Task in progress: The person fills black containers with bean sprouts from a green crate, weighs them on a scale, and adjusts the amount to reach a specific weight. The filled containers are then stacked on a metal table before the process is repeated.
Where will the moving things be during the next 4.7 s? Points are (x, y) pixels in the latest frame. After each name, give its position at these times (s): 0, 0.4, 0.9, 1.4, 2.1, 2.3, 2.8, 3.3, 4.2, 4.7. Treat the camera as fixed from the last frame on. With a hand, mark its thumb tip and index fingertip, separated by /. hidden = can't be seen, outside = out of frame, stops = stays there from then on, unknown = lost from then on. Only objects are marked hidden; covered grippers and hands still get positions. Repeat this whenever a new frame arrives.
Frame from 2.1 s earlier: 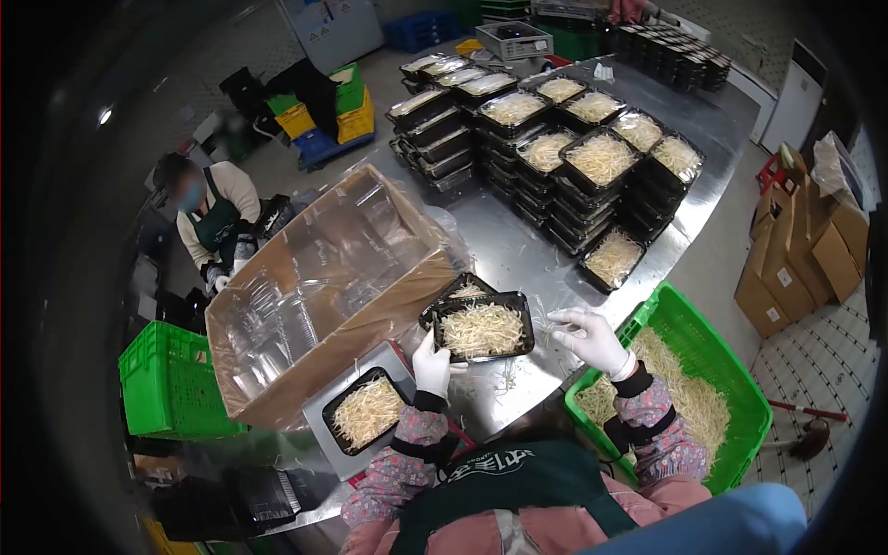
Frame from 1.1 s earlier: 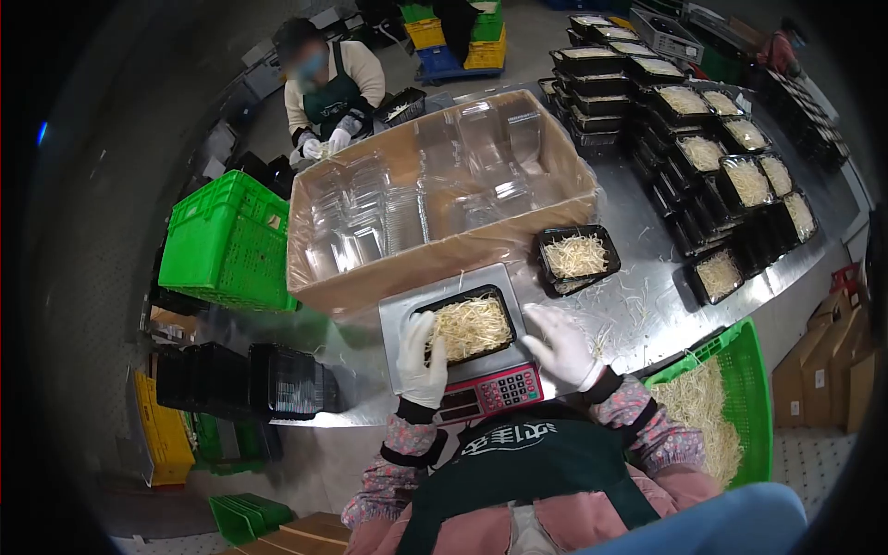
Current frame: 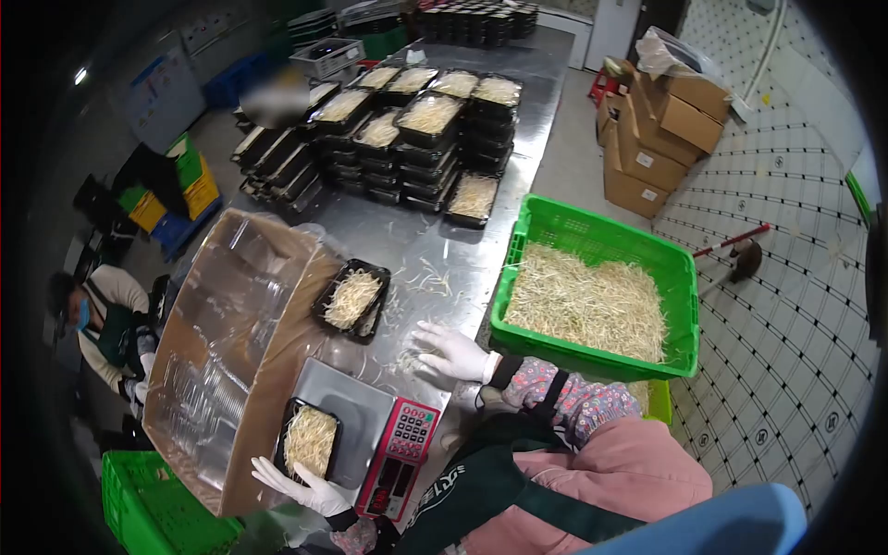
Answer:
left hand: (295, 463)/(261, 455) (461, 347)/(439, 308) (570, 296)/(566, 274) (538, 321)/(526, 307) (546, 306)/(546, 295) (547, 303)/(548, 296) (549, 302)/(550, 296) (552, 277)/(556, 257) (564, 314)/(553, 278) (552, 337)/(556, 293)
right hand: (424, 360)/(415, 334) (626, 291)/(632, 271) (634, 292)/(640, 277) (551, 292)/(562, 269) (532, 254)/(542, 244) (528, 265)/(537, 260) (546, 274)/(543, 256) (570, 300)/(556, 285) (566, 273)/(560, 264) (591, 312)/(568, 285)

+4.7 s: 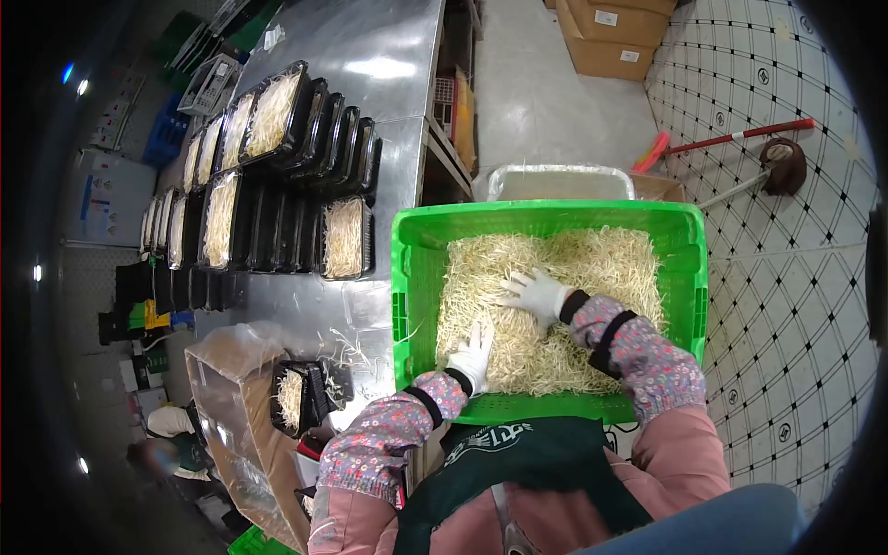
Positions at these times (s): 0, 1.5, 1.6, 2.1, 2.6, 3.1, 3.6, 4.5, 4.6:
black tray of bean sprouts: (308, 504) (308, 504) (308, 504) (308, 504) (308, 504) (308, 504) (323, 514) (317, 510) (316, 517)
handful of bean sprouts: hidden hidden hidden hidden (486, 307) (387, 376) (301, 521) (248, 464) (252, 438)
left hand: (489, 384)/(487, 323) (473, 353)/(479, 317) (468, 362)/(470, 331) (468, 388)/(459, 362) (436, 443)/(431, 428) (317, 537)/(303, 534) (316, 531)/(300, 531) (316, 532)/(303, 528) (313, 542)/(301, 538)
right hand: (542, 334)/(503, 303) (500, 309)/(493, 286) (497, 329)/(485, 296) (487, 335)/(478, 306) (491, 325)/(483, 302) (406, 391)/(388, 365) (319, 522)/(304, 522) (252, 447)/(246, 447) (262, 423)/(252, 422)

